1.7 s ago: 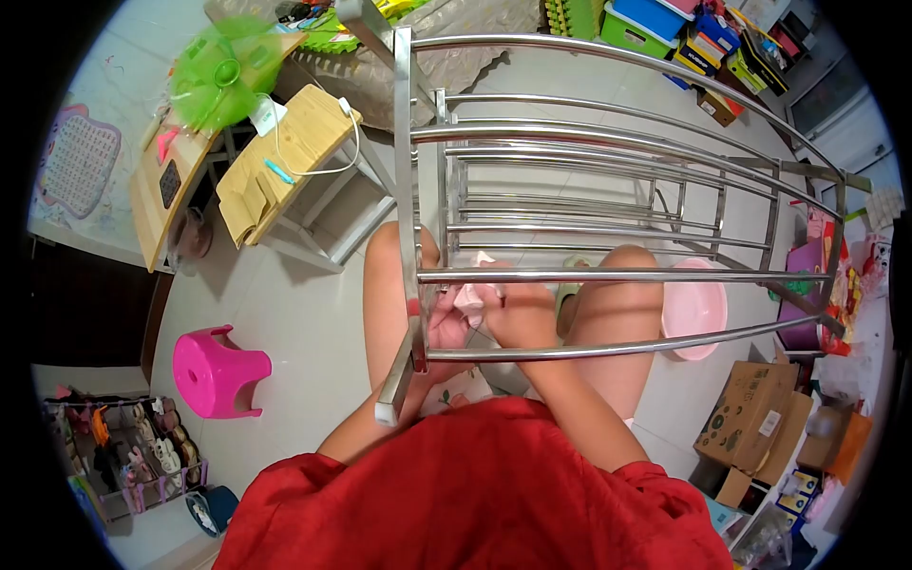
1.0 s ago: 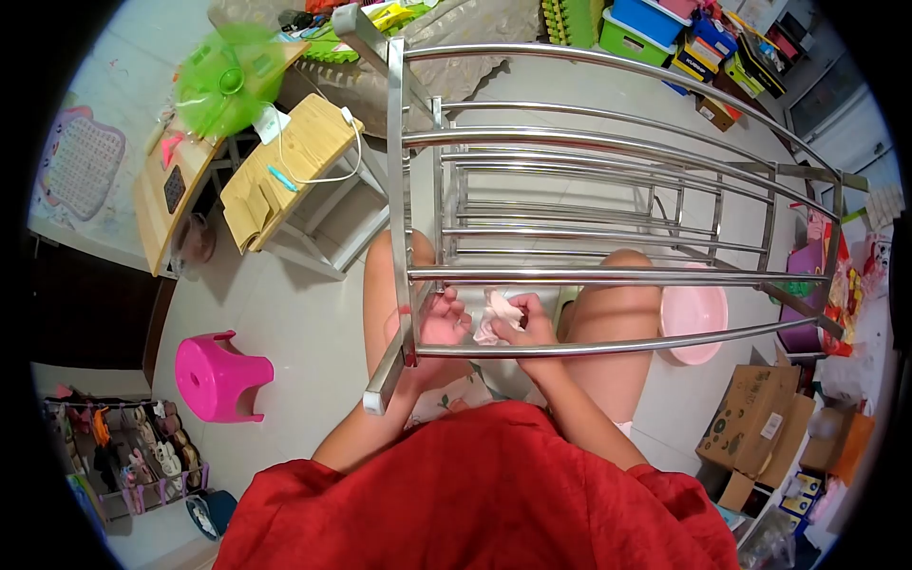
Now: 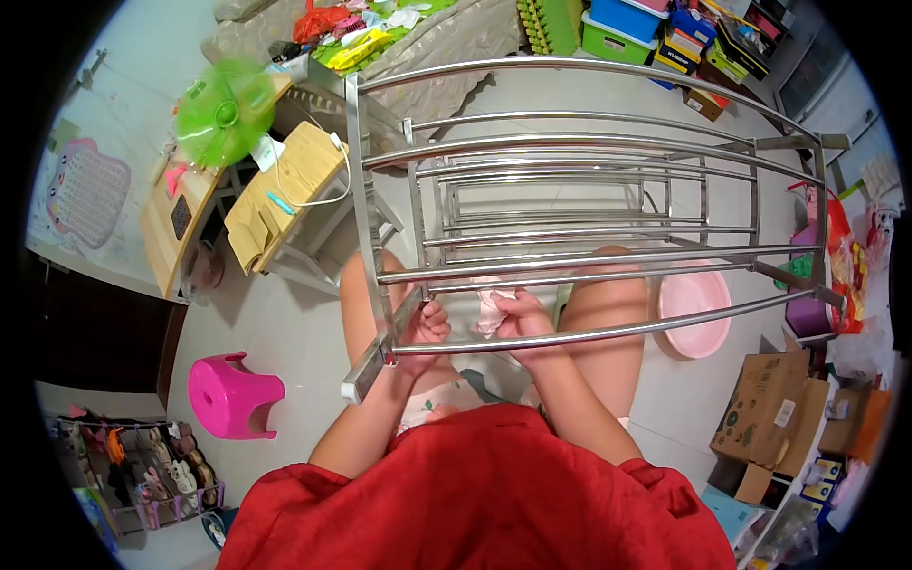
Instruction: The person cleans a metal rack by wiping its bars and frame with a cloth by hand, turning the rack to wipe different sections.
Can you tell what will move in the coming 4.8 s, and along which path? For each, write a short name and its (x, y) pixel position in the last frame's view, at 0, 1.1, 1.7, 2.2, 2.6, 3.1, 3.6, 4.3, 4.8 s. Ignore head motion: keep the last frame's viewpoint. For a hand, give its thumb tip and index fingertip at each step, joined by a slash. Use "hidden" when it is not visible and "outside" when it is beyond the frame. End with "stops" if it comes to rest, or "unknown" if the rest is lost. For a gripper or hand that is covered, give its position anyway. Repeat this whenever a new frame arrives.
stainless steel rack: (567, 204) (550, 200) (538, 197) (539, 196) (545, 197) stops
small pale pink cloth: (492, 311) (457, 297) (437, 286) (439, 289) (486, 285) (484, 309) (486, 316) (491, 317) (514, 295)
left hand: (408, 287)/(424, 296) (400, 280)/(411, 287) (396, 277)/(408, 279) (393, 274)/(405, 277) (396, 275)/(407, 280) (462, 306)/(465, 298) (467, 309)/(463, 308) (451, 300)/(448, 303) (470, 298)/(474, 288)
right hand: (497, 294)/(488, 283) (466, 296)/(450, 278) (442, 288)/(435, 263) (448, 284)/(439, 260) (493, 287)/(486, 263) (495, 299)/(484, 297) (492, 325)/(498, 302) (523, 307)/(525, 299) (519, 301)/(534, 271)

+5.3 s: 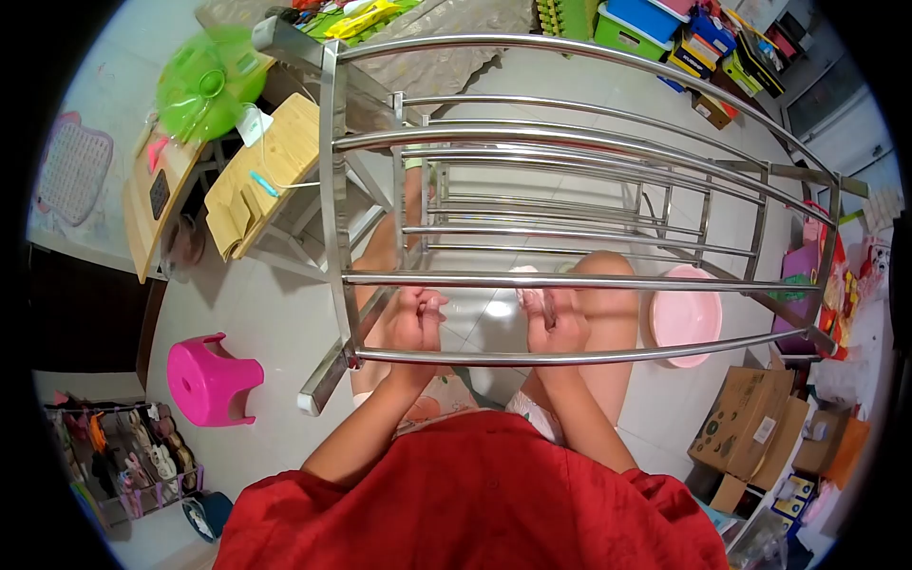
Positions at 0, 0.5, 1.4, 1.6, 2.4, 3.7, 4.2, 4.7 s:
stainless steel rack: (560, 199) (562, 200) (561, 196) (563, 197) (571, 201) (550, 206) (546, 211) (552, 202)
small pale pink cloth: (527, 291) (531, 288) (532, 297) (526, 297) (492, 286) (528, 303) (490, 304) (513, 306)
left hand: (429, 298)/(433, 285) (427, 288)/(435, 273) (428, 280)/(432, 274) (431, 279)/(433, 269) (439, 281)/(441, 278) (450, 285)/(452, 280) (454, 309)/(446, 292) (495, 311)/(487, 299)
right hand: (529, 293)/(543, 274) (542, 291)/(542, 265) (543, 289)/(544, 266) (541, 289)/(541, 264) (493, 297)/(496, 273) (538, 300)/(549, 271) (495, 308)/(509, 273) (510, 327)/(546, 261)

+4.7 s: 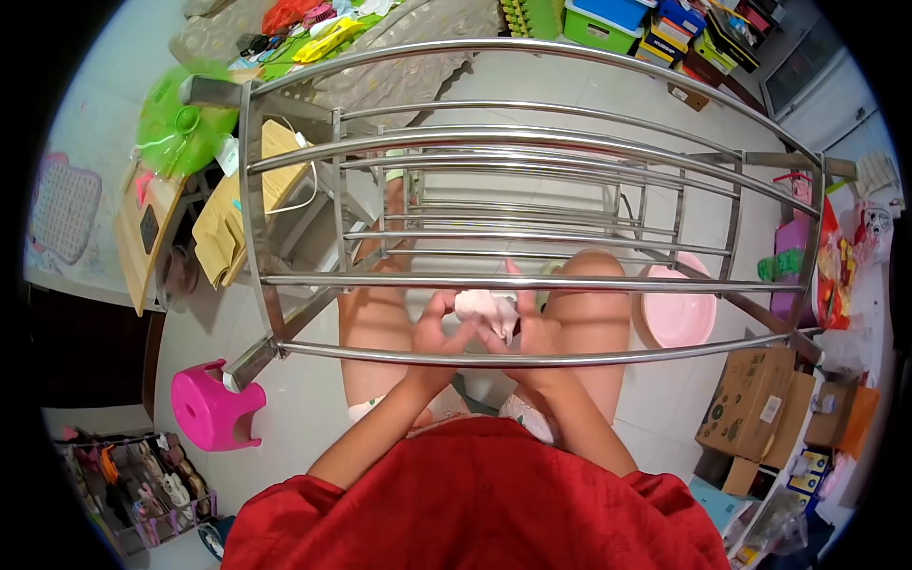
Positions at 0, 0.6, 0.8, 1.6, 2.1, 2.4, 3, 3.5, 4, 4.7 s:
small pale pink cloth: (487, 311) (489, 297) (496, 291) (522, 291) (498, 302) (480, 303) (504, 294) hidden hidden (396, 283)
left hand: (471, 317)/(462, 306) (473, 280)/(476, 258) (485, 294)/(490, 275) (515, 302)/(503, 293) (505, 302)/(495, 284) (486, 297)/(479, 284) (502, 299)/(502, 286) (420, 295)/(422, 288) (385, 291)/(387, 276) (385, 293)/(384, 283)
right hand: (486, 332)/(516, 263) (524, 292)/(525, 282) (530, 292)/(527, 287) (536, 302)/(531, 291) (537, 298)/(525, 290) (535, 300)/(525, 287) (536, 299)/(522, 286) (539, 295)/(525, 286) (540, 295)/(524, 286) (551, 294)/(552, 281)

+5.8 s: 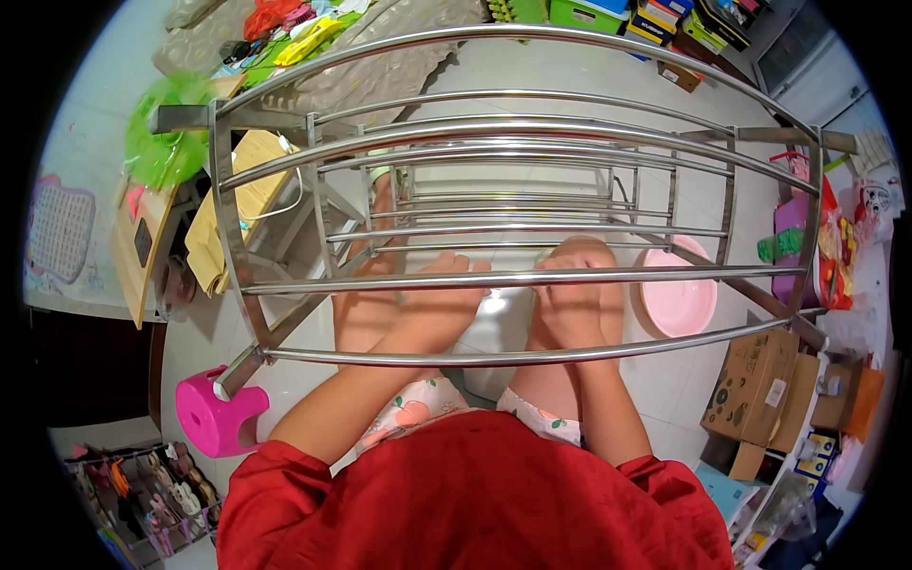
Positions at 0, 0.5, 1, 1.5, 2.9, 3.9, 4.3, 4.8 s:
stainless steel rack: (510, 192) (516, 194) (526, 186) (522, 184) (532, 197) (529, 197) stops
small pale pink cloth: (484, 289) (525, 287) (517, 284) (476, 278) (497, 275) (506, 273) (497, 273) (544, 274)
left hand: (484, 289)/(475, 278) (529, 290)/(524, 275) (514, 286)/(514, 278) (472, 281)/(470, 258) (487, 287)/(494, 274) (496, 287)/(505, 271) (497, 284)/(498, 271) (547, 289)/(552, 274)
right hand: (538, 278)/(540, 274) (545, 285)/(535, 276) (578, 277)/(586, 257) (591, 282)/(606, 276) (582, 280)/(576, 284) stops

